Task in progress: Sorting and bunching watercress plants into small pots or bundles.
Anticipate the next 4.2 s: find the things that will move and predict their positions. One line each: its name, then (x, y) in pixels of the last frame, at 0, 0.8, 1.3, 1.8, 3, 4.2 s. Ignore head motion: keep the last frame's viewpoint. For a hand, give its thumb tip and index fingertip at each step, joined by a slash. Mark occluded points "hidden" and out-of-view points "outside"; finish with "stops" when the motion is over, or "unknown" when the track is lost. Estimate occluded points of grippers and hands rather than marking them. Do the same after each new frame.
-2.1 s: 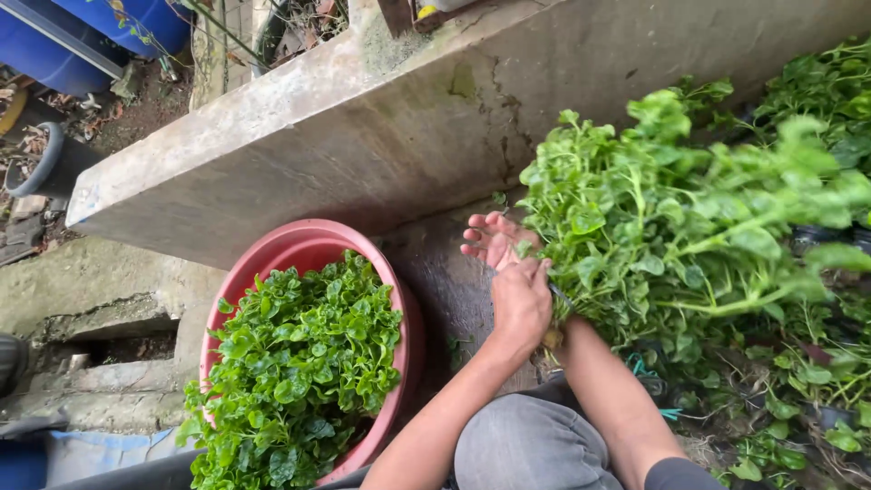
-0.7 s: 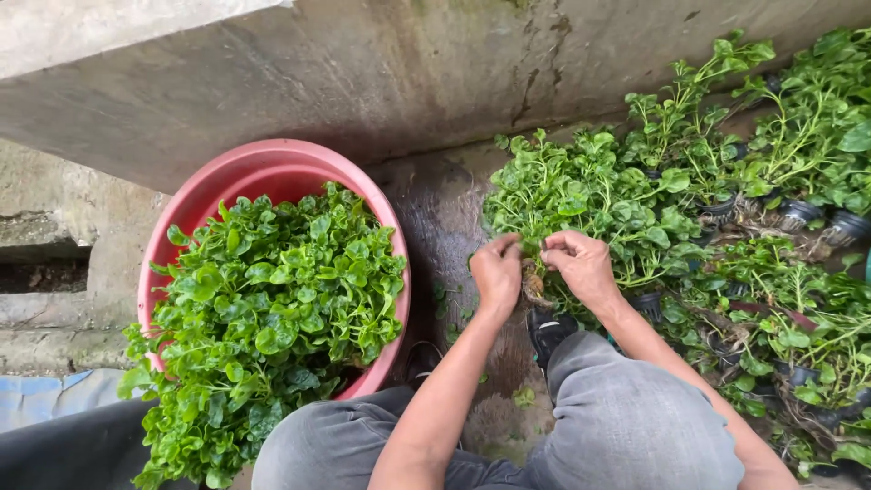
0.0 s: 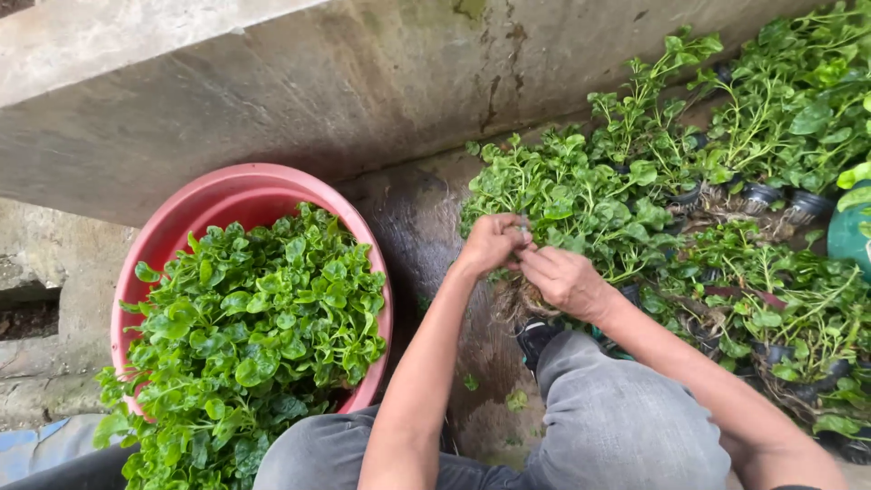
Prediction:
large watercress bundle with roots: (547, 207) (541, 212) (545, 215) (549, 220) (563, 219) (566, 216)
left hand: (525, 235)/(522, 215) (531, 274)/(528, 270) (529, 285)/(531, 277) (532, 280)/(530, 277) (540, 256)/(547, 255) (550, 271)/(554, 273)
right hand: (535, 273)/(521, 259) (546, 262)/(536, 259) (539, 271)/(534, 268) (548, 282)/(544, 282) (602, 280)/(574, 268) (570, 278)/(565, 283)

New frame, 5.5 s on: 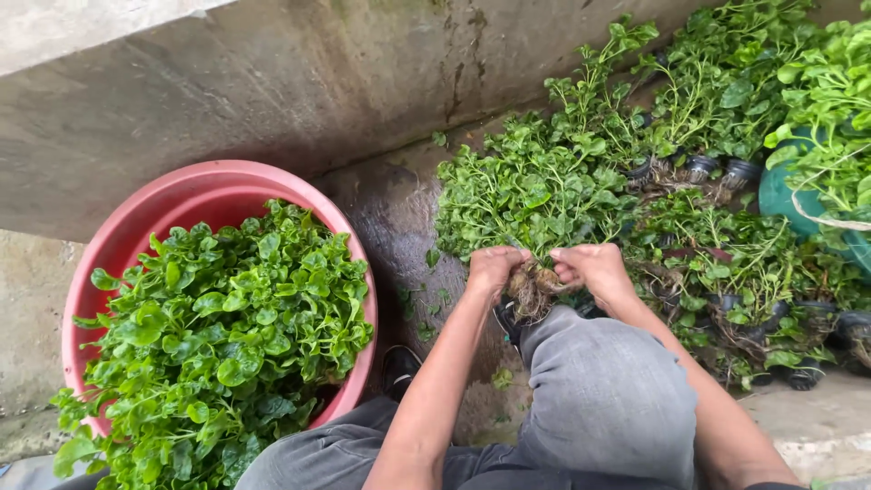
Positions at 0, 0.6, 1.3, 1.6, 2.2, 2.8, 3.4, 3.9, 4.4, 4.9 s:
large watercress bundle with roots: (525, 204) (529, 203) (515, 222) (524, 216) stops
thin tie string: (540, 260) (535, 260) (517, 266) (523, 255) (511, 264) (522, 263) (526, 273) (525, 269) (526, 258) (522, 262)
left hand: (527, 252)/(526, 254) (531, 259)/(529, 260) (514, 272)/(515, 271) (517, 272)/(517, 272) (515, 272)/(510, 272) (516, 268)/(512, 268) (517, 267)/(514, 267) (519, 274)/(519, 272) stops
right hand: (557, 253)/(556, 259) (547, 268)/(543, 260) (530, 272)/(526, 266) (533, 257)/(530, 256) (524, 270)/(518, 261) (534, 272)/(533, 260) (536, 278)/(531, 274) (529, 263)/(526, 258) (530, 272)/(523, 269) (527, 266)/(529, 269)

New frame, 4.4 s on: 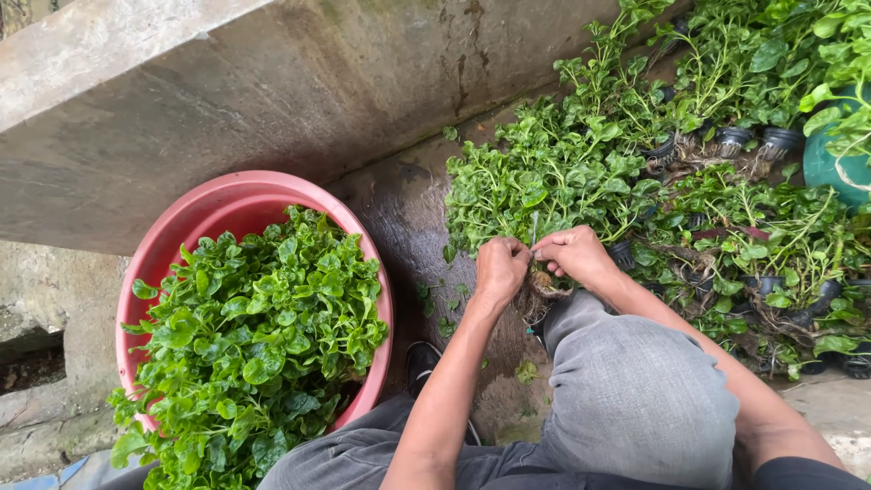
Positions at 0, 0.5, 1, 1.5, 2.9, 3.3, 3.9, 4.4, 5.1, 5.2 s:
large watercress bundle with roots: (528, 195) (527, 193) (524, 197) (518, 198) (109, 110) (27, 161) outside (94, 342) (84, 333) (81, 332)
thin tie string: (533, 238) (530, 243) (526, 253) (534, 262) hidden hidden hidden hidden hidden hidden
left hand: (526, 252)/(524, 252) (527, 258)/(525, 258) (521, 260)/(513, 269) (520, 265)/(510, 275) (269, 224)/(213, 215) (154, 273)/(131, 296) (208, 288)/(195, 295) (137, 314)/(159, 332) (155, 313)/(149, 320) (166, 326)/(157, 335)
right hand: (539, 252)/(532, 250) (537, 247)/(539, 250) (536, 258)/(527, 259) (550, 248)/(546, 252) (260, 170)/(240, 147) (137, 147)/(141, 122) (49, 268)/(29, 237) (190, 271)/(158, 275) (538, 191)/(535, 167) (610, 216)/(615, 204)

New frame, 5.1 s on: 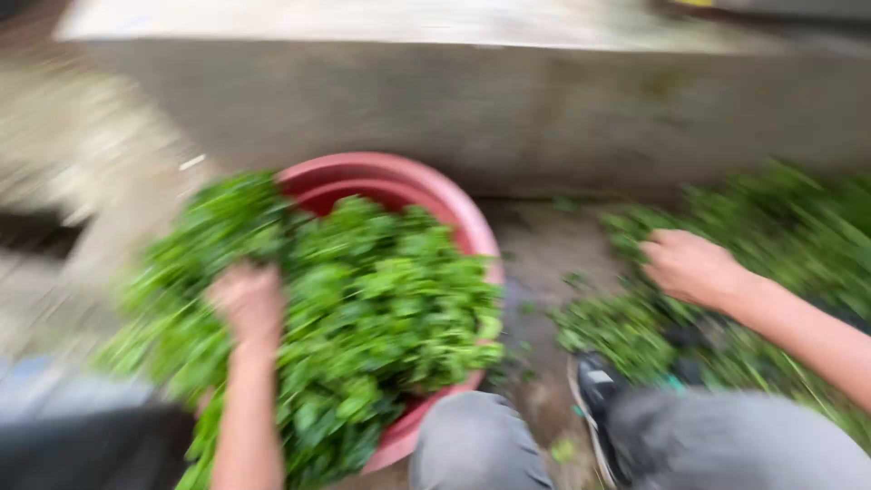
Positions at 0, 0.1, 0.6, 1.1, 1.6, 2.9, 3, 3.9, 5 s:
large watercress bundle with roots: (204, 272) (210, 270) (343, 277) stops
small watercress bunch: hidden hidden (653, 266) (656, 270) (654, 252) (670, 227) (646, 228) (560, 214) (711, 217)
left hand: (262, 275)/(255, 280) (265, 290)/(254, 296) (364, 280)/(337, 274) (615, 315)/(592, 309) (670, 286)/(668, 296) (706, 275)/(713, 277) (698, 268)/(707, 266) (599, 253)/(606, 246) (742, 267)/(729, 268)
right hand: (647, 274)/(648, 255) (694, 315)/(698, 306) (734, 368)/(735, 370) (685, 315)/(706, 307) (694, 318)/(718, 293) (746, 323)/(749, 305) (738, 325)/(745, 305) (736, 314)/(741, 314) (764, 311)/(791, 287)

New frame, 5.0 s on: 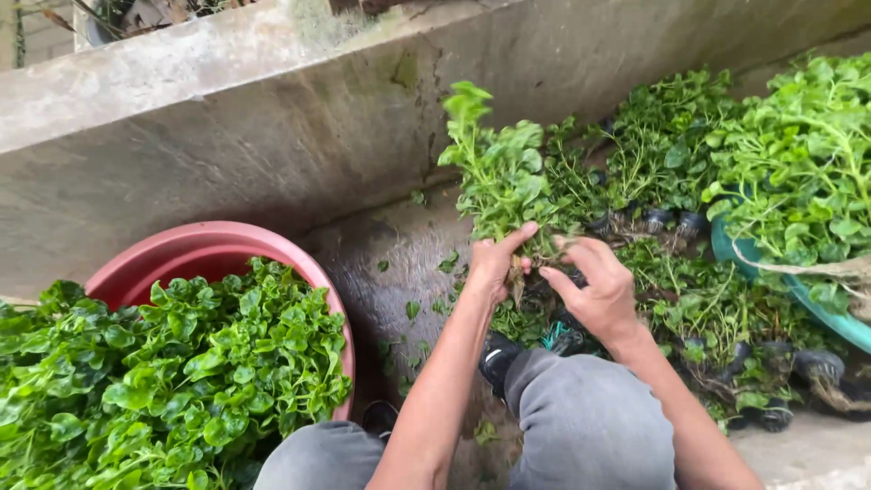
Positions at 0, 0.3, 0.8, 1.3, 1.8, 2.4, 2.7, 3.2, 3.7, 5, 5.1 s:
small watercress bunch: (501, 184) (507, 168) (522, 168) (530, 171) (526, 181) (426, 178) (492, 177) (427, 177) (500, 181) (495, 222) (493, 228)
left hand: (531, 229)/(527, 231) (534, 218)/(528, 222) (546, 220)/(543, 222) (562, 229)/(554, 228) (565, 235)/(557, 228) (481, 199)/(479, 207) (540, 230)/(536, 233) (479, 203)/(478, 205) (535, 257)/(536, 244) (483, 264)/(486, 273) (481, 271)/(481, 276)
right hand: (546, 272)/(560, 242) (571, 266)/(564, 257) (551, 270)/(545, 249) (562, 284)/(562, 274) (590, 297)/(588, 290) (673, 319)/(677, 302) (555, 285)/(563, 259) (622, 329)/(650, 307) (557, 266)/(550, 267) outside unknown

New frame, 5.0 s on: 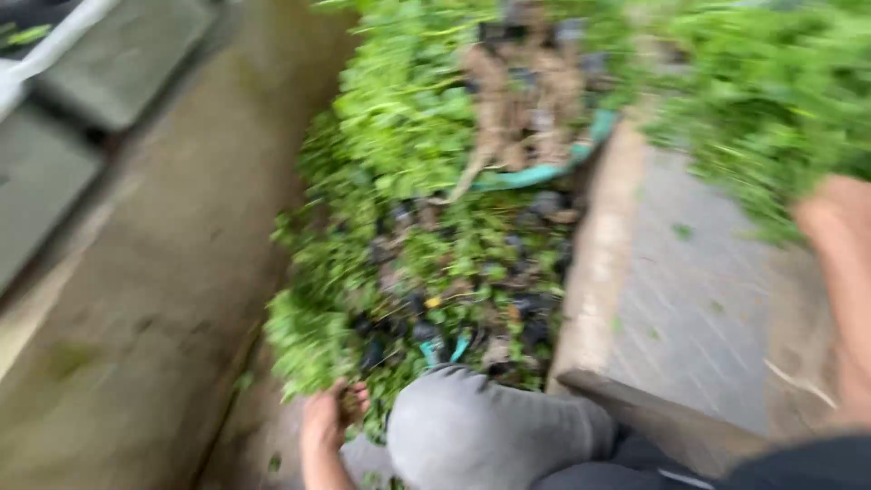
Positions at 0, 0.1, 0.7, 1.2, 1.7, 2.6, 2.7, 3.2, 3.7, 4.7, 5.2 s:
small watercress bunch: (310, 343) (314, 347) (258, 439) (282, 423) (270, 390) (292, 402) (288, 400) (315, 378) (304, 380) (309, 391) (288, 382)
watercress plant in black net pot: hidden hidden (367, 230) (332, 284) (288, 362) (324, 366) (322, 357) (346, 348) (340, 343) (345, 351) (335, 359)
left hand: (336, 378)/(348, 379) (341, 385)/(346, 386) (311, 439)/(313, 422) (342, 422)/(344, 410) (333, 401)/(348, 401) (358, 405)/(358, 394) (362, 403)/(367, 394) (390, 400)/(383, 391) (384, 395)/(382, 390) (363, 396)/(364, 387) (359, 387)/(362, 389)

